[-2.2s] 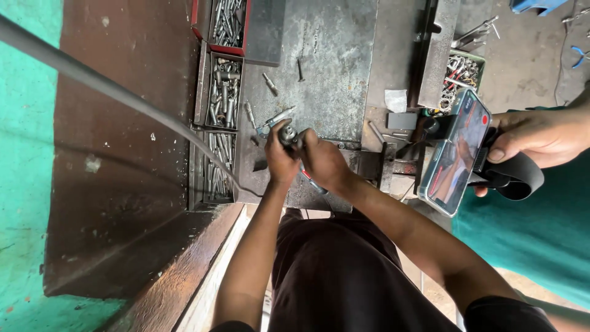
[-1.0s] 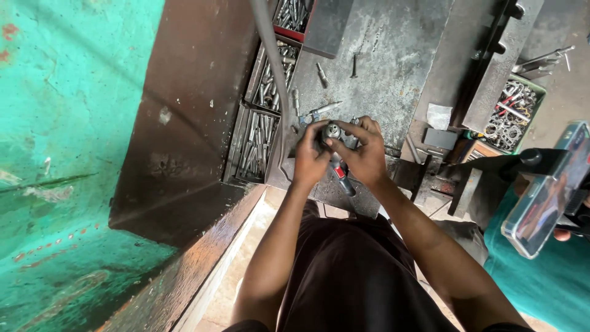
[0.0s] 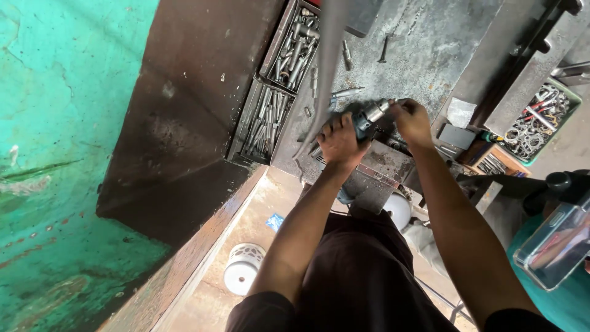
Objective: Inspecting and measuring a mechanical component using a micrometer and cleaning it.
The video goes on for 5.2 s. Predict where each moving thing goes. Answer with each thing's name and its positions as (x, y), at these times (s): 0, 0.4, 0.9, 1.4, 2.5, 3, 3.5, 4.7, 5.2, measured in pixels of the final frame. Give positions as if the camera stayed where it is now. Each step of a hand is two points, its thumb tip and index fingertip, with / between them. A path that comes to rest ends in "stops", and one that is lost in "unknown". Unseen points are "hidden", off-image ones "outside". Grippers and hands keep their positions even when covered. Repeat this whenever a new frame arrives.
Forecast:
blue and silver micrometer: (341, 95) (341, 95) (341, 95) (327, 100) (417, 132) (450, 144) (449, 154) (441, 136) (436, 151)
short steel pin: (392, 101) (383, 120) (341, 123) (294, 128) (387, 152) (417, 173) (415, 170) (426, 172) (414, 176)
left hand: (372, 141)/(346, 111) (335, 114)/(329, 108) (332, 115)/(339, 114) (299, 133)/(290, 125) (388, 162)/(389, 143) (410, 177)/(411, 165) (410, 175)/(414, 160) (417, 177)/(418, 163) (407, 167)/(402, 175)
right hand: (391, 102)/(391, 108) (383, 120)/(396, 129) (344, 129)/(354, 129) (327, 101)/(342, 101) (408, 155)/(418, 130) (457, 133)/(450, 131) (478, 145)/(443, 131) (452, 151)/(437, 152) (445, 169)/(438, 165)

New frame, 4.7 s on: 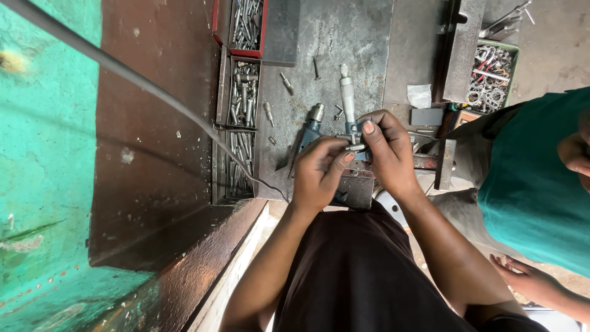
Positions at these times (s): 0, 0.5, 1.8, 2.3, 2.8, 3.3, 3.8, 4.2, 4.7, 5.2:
blue and silver micrometer: (350, 115) (349, 127) (362, 134) (357, 122) (359, 123) (383, 127) (384, 132) (378, 127) (373, 131) (379, 125)
short steel pin: (356, 148) (350, 155) (348, 146) (358, 158) (358, 157) (313, 164) hidden hidden hidden hidden
short steel pin: (272, 140) (272, 140) (272, 140) (272, 140) (272, 140) (272, 140) (272, 140) (339, 152) (370, 163) (367, 164)
left hand: (350, 154)/(348, 143) (338, 149)/(345, 159) (341, 148)/(341, 159) (350, 154)/(346, 157) (355, 154)/(349, 150) (300, 156)/(306, 152) (276, 144)/(266, 145) (338, 159)/(334, 151) (363, 163)/(359, 156) (357, 166)/(354, 158)
right hand: (367, 123)/(361, 129) (365, 138)/(363, 138) (379, 149)/(373, 144) (374, 137)/(371, 135) (376, 135)/(370, 136) (398, 143)/(394, 143) (399, 148)/(394, 150) (392, 141)/(387, 144) (389, 145)/(385, 143) (394, 139)/(391, 139)

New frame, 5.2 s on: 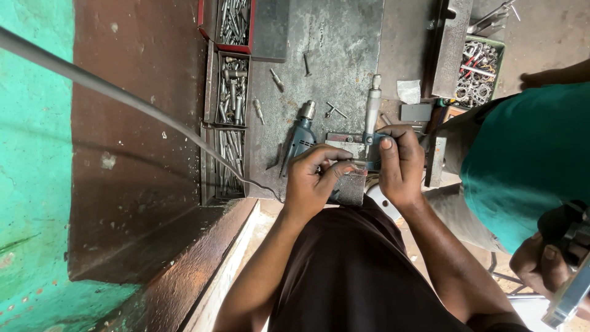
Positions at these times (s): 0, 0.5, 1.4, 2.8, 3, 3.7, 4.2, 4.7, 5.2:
blue and silver micrometer: (371, 124) (366, 129) (365, 135) (326, 137) (322, 130) (316, 131) (338, 132) (346, 132) (349, 123)
short steel pin: hidden hidden (335, 174) hidden (321, 154) (321, 154) hidden hidden hidden
short steel pin: (360, 163) (362, 162) (361, 165) (260, 140) (260, 140) (260, 140) (260, 140) (260, 140) (332, 148)
left hand: (349, 165)/(346, 157) (355, 165)/(352, 156) (367, 173)/(363, 162) (297, 153)/(295, 146) (316, 153)/(317, 150) (314, 152)/(313, 156) (293, 151)/(298, 150) (274, 142)/(264, 150) (327, 154)/(322, 146)
right hand: (386, 138)/(383, 138) (379, 143)/(376, 141) (390, 128)/(365, 117) (329, 127)/(317, 124) (331, 116)/(312, 116) (333, 135)/(330, 134) (357, 142)/(355, 137) (365, 140)/(363, 135) (366, 131)/(364, 126)

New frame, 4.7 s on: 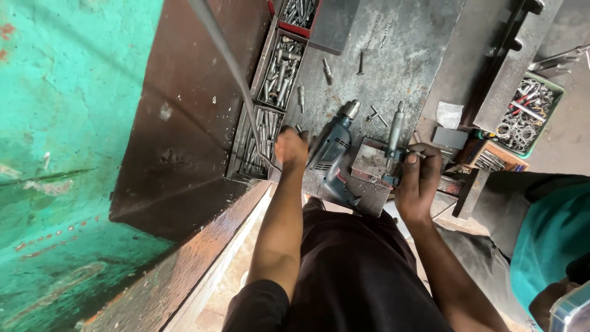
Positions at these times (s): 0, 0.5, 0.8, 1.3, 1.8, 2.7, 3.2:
blue and silver micrometer: (394, 143) (399, 135) (397, 135) (399, 137) (402, 141) (400, 135) (382, 131)
short steel pin: (299, 128) (375, 155) (393, 163) (396, 165) (400, 175) (396, 166) (383, 154)
left hand: (307, 134)/(296, 139) (367, 160)/(363, 151) (385, 166)/(382, 156) (389, 162)/(382, 159) (392, 173)/(383, 167) (388, 163)/(383, 164) (372, 159)/(372, 154)
right hand: (412, 156)/(411, 150) (415, 147)/(413, 142) (414, 149)/(413, 143) (417, 153)/(419, 147) (422, 161)/(424, 154) (417, 152)/(419, 144) (400, 141)/(396, 136)

